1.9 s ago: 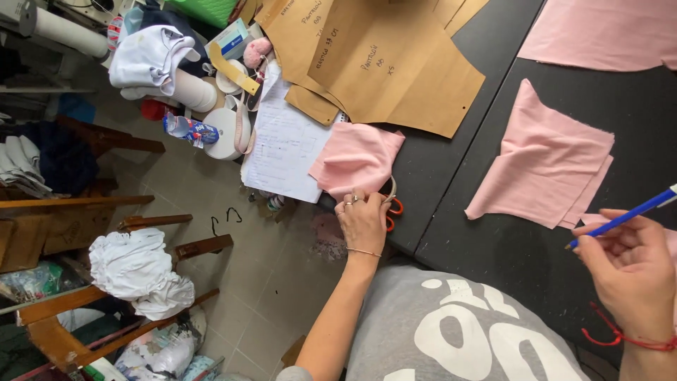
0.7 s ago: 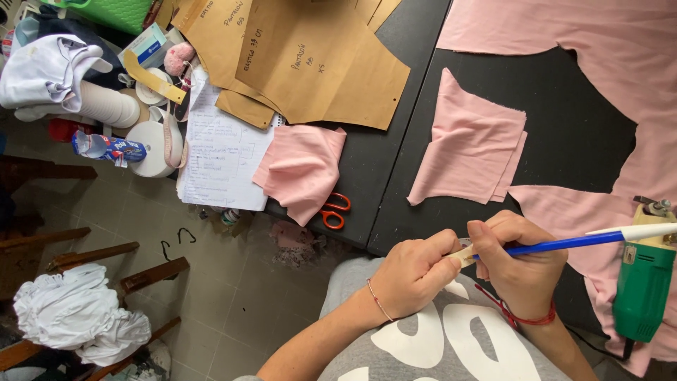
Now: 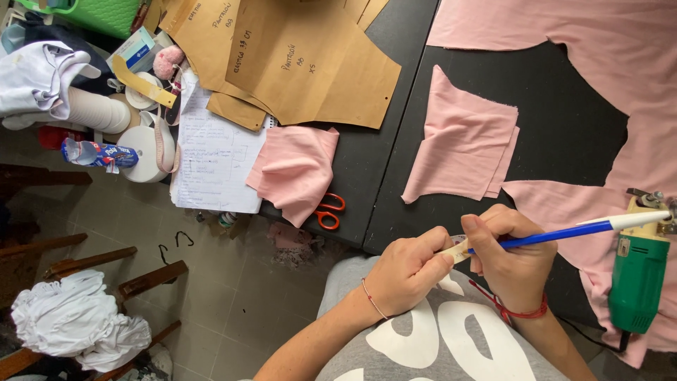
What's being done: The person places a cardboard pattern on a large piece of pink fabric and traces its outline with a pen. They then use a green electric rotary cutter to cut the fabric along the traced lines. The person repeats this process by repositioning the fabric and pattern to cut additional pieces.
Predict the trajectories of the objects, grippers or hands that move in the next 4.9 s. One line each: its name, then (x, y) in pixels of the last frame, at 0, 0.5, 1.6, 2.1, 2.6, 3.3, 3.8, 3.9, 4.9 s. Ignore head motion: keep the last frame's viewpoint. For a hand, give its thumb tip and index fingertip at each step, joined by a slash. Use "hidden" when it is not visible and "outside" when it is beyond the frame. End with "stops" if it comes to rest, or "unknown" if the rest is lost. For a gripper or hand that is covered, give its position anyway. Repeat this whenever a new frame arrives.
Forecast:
masking tape roll: (453, 250) (420, 217) (362, 159) (365, 161) (365, 161) (368, 162) (365, 167) stops
blue pen with white cap: (571, 232) (471, 270) (469, 160) (489, 221) (426, 180) (421, 210) (454, 206) (430, 213) (379, 200)
small cut pink fabric piece: (462, 143) (462, 143) (459, 149) (468, 150) (344, 182) (282, 173) stops
large pink fabric sheet: (624, 58) (624, 58) (624, 58) (624, 58) (624, 58) (624, 58) (624, 58) (624, 58) outside
green electric rotary cutter: (639, 268) (639, 268) (639, 268) (639, 268) (639, 268) (639, 268) (634, 255) (618, 258) (467, 263)
left hand: (447, 256)/(439, 266) (432, 232)/(422, 241) (409, 177)/(402, 160) (444, 174)/(463, 156) (287, 211)/(269, 225) (372, 178)/(380, 178) (451, 231)/(452, 204) (427, 222)/(428, 208) (455, 37)/(444, 37)
right hand: (469, 219)/(476, 247) (447, 229)/(447, 223) (471, 158)/(488, 146) (470, 193)/(474, 179) (377, 157)/(371, 151) (449, 210)/(448, 194) (605, 272)/(657, 267) (598, 277)/(646, 267) (623, 265)/(631, 243)

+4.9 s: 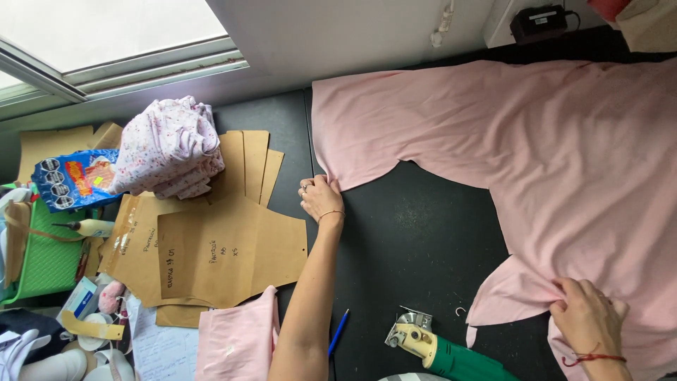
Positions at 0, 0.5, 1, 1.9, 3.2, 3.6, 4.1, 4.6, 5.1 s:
large pink fabric sheet: (545, 164) (526, 178) (529, 186) (484, 164) (488, 164) (506, 174) (500, 174) (492, 172) (490, 169)
left hand: (334, 180)/(326, 183) (362, 283)/(358, 288) (328, 237)/(318, 226) (298, 164)/(304, 177) (344, 240)/(341, 249) (353, 264)/(351, 270) (364, 265)/(352, 256) (353, 278)/(347, 259) (341, 225)/(352, 219)

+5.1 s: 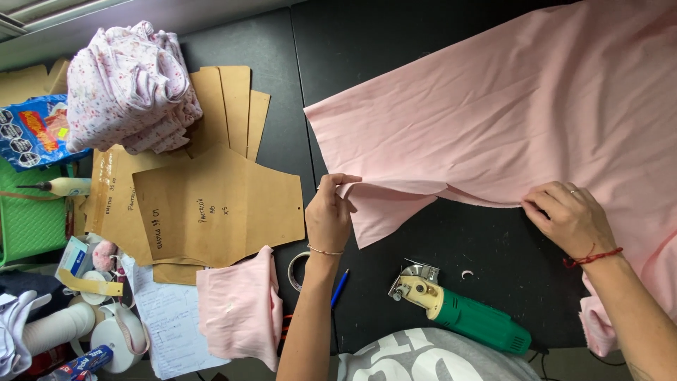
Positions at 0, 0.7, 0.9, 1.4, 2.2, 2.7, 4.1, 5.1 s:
large pink fabric sheet: (529, 122) (524, 127) (526, 121) (514, 115) (514, 115) (482, 131) (536, 121) (535, 113)
left hand: (337, 192)/(351, 185) (360, 206)/(357, 207) (393, 157)/(389, 138) (421, 107)/(408, 74) (364, 203)/(348, 179) (369, 233)/(365, 238) (380, 246)/(372, 222) (357, 226)/(355, 229)
right hand: (527, 199)/(531, 203) (541, 206)/(540, 211) (543, 211)/(541, 212) (538, 85)/(548, 59) (398, 195)/(398, 164) (380, 232)/(376, 224) (503, 202)/(502, 185) (598, 166)/(601, 161)

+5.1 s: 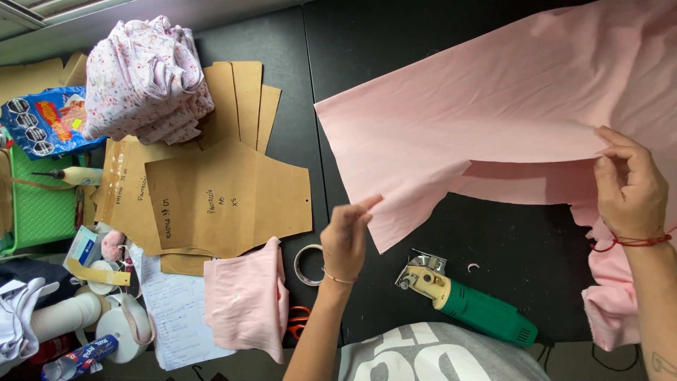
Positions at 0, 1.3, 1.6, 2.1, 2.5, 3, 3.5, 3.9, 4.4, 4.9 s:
large pink fabric sheet: (540, 106) (523, 125) (519, 126) (554, 121) (577, 120) (546, 120) stops
left hand: (366, 212)/(364, 215) (379, 243)/(379, 245) (385, 252)/(380, 253) (433, 147)/(429, 138) (477, 98)/(466, 68) (535, 185)/(535, 169) (407, 102)/(392, 73) (390, 146)/(363, 120) (274, 247)/(254, 235) (252, 261)/(247, 252)
right hand: (601, 157)/(604, 152) (571, 186)/(573, 183) (570, 191)/(572, 188) (586, 187)/(591, 178) (586, 196)/(594, 180) (485, 98)/(491, 72) (553, 53)/(586, 26) (420, 147)/(429, 110) (342, 246)/(340, 240) (354, 285)/(354, 280)

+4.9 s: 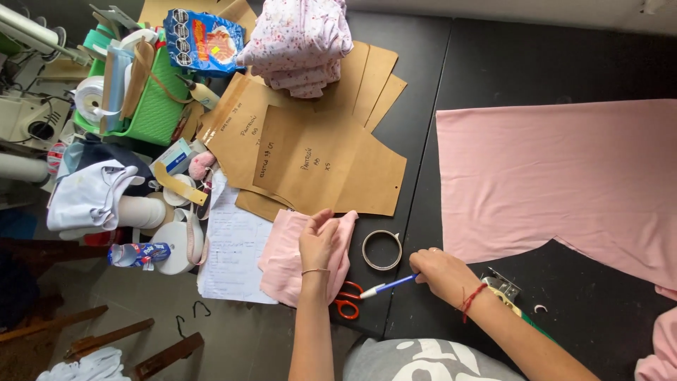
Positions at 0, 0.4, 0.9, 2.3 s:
blue pen with white cap: (389, 285) (460, 238) (472, 210) (622, 188)
cardboard pants pattern marked XS: (326, 163) (331, 161) (398, 148) (544, 163)
left hand: (335, 219)/(330, 210) (277, 182)/(260, 181) (339, 199)/(338, 212) (484, 186)/(479, 160)
right hand: (418, 280)/(421, 274) (431, 219)/(427, 247) (468, 209)/(457, 211) (587, 193)/(618, 183)

